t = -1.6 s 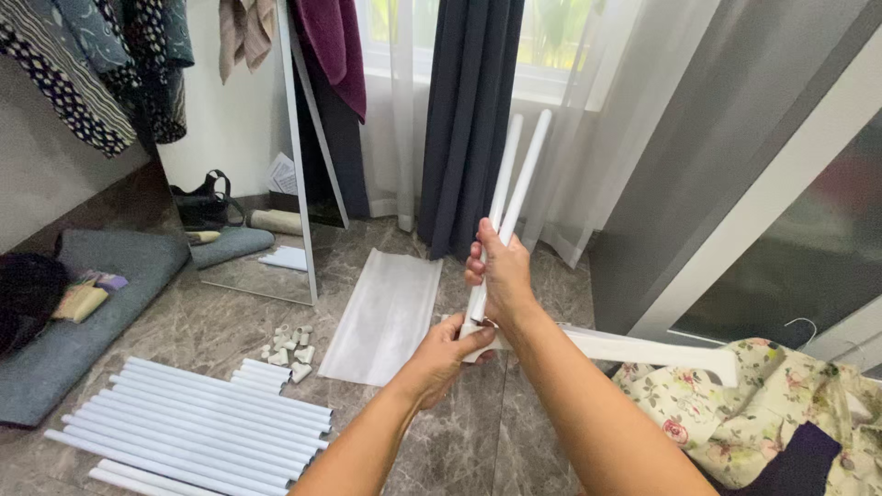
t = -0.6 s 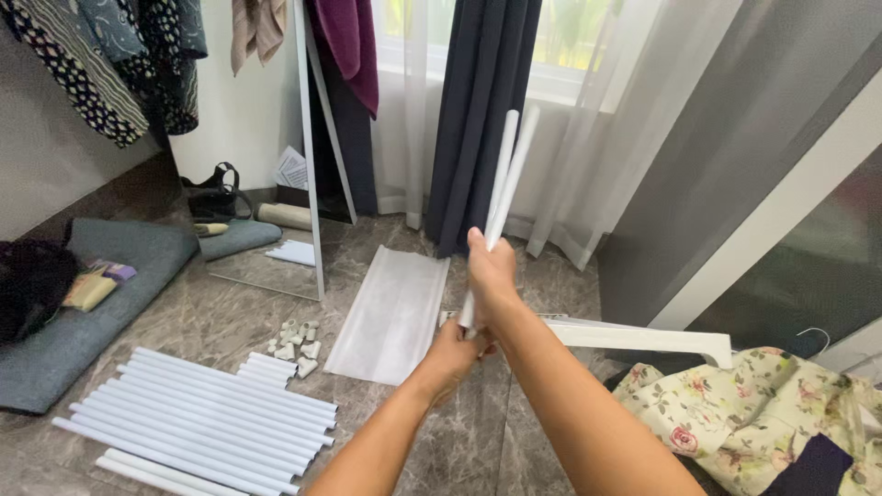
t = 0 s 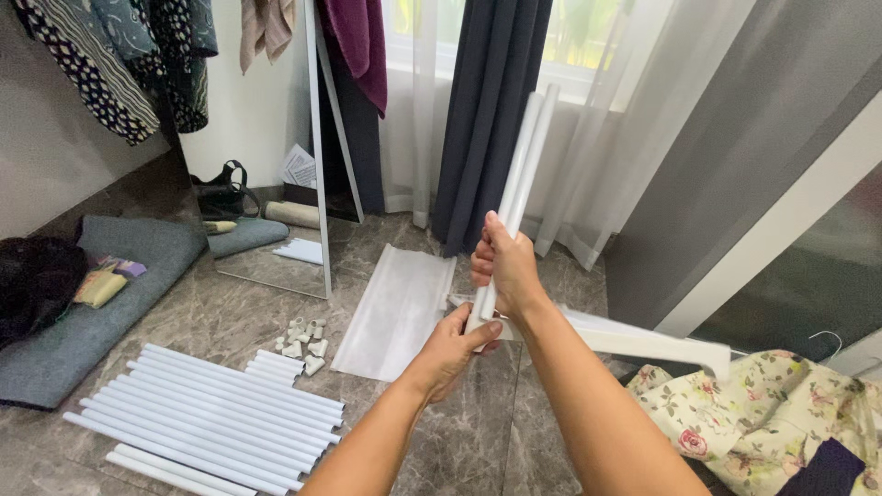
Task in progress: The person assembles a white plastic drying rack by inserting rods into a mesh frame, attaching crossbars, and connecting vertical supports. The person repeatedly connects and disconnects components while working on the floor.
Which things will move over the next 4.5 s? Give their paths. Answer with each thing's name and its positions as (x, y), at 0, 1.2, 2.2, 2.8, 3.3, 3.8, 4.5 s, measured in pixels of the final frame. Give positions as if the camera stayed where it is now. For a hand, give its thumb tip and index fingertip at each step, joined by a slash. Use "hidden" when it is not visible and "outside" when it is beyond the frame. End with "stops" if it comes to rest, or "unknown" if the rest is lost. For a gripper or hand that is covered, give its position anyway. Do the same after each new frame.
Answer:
pair of white rods: (513, 207) (539, 211) (527, 214) (530, 214) (591, 192) (479, 274) (439, 339)
white fabric rack panel: (593, 333) (564, 326) (585, 337) (590, 339) (549, 343) (500, 330) (500, 361)
left hand: (501, 324)/(499, 315) (501, 332)/(503, 321) (503, 327)/(505, 323) (506, 331)/(509, 321) (494, 368)/(499, 352) (420, 333)/(414, 330) (398, 411)/(397, 406)
right hand: (492, 214)/(493, 242) (508, 218)/(507, 245) (492, 230)/(487, 249) (503, 228)/(510, 251) (564, 202)/(574, 222) (485, 314)/(501, 323) (450, 375)/(463, 369)

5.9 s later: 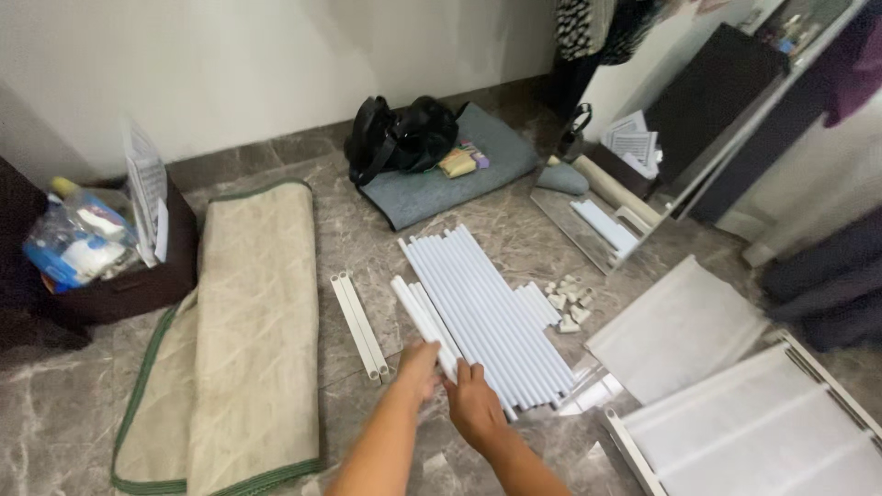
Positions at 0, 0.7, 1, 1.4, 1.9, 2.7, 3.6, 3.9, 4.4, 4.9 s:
pair of white rods: (429, 332) (420, 309) (420, 309) (425, 308) (452, 329) stops
white fabric rack panel: (765, 441) (765, 441) (765, 441) (765, 441) (765, 441) (758, 463) (875, 477) outside (844, 448) (849, 453)
left hand: (441, 342)/(444, 337) (435, 366)/(431, 356) (434, 369)/(435, 355) (436, 363)/(435, 353) (501, 376)/(508, 362) (613, 409)/(618, 391) outside outside outside (875, 291)/(857, 281)
right hand: (449, 382)/(460, 360) (444, 381)/(449, 363) (448, 388)/(449, 375) (457, 393)/(453, 378) (544, 389)/(542, 380) (649, 442)/(647, 428) outside outside outside outside

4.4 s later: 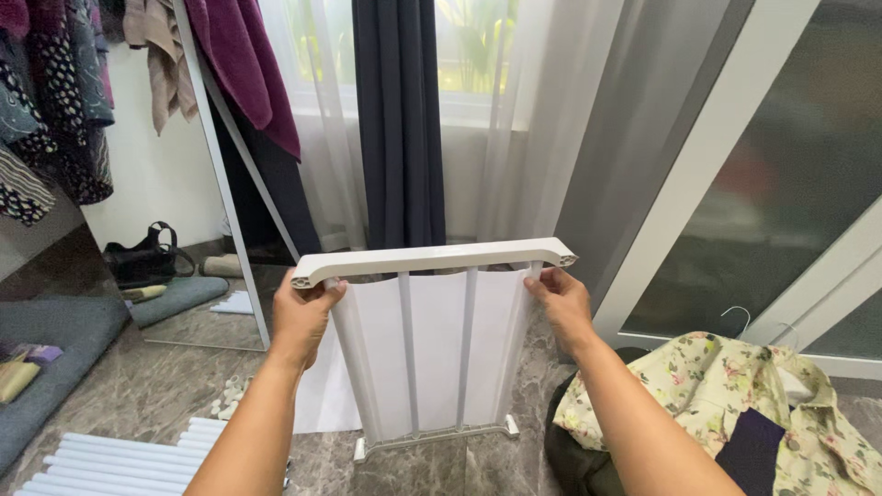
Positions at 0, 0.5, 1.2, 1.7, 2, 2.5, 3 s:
white fabric rack panel: (436, 344) (428, 348) (382, 382) (344, 396) (337, 400) (369, 392) (368, 396)
left hand: (343, 285)/(327, 269) (313, 274)/(310, 271) (389, 261)/(393, 220) (361, 249)/(324, 260) (358, 247)/(328, 259) (379, 258)/(337, 263) (389, 263)/(349, 263)
right hand: (528, 280)/(531, 276) (521, 245)/(515, 245) (397, 250)/(396, 251) (344, 280)/(339, 266) (346, 277)/(341, 268) (363, 265)/(348, 259) (367, 264)/(344, 264)

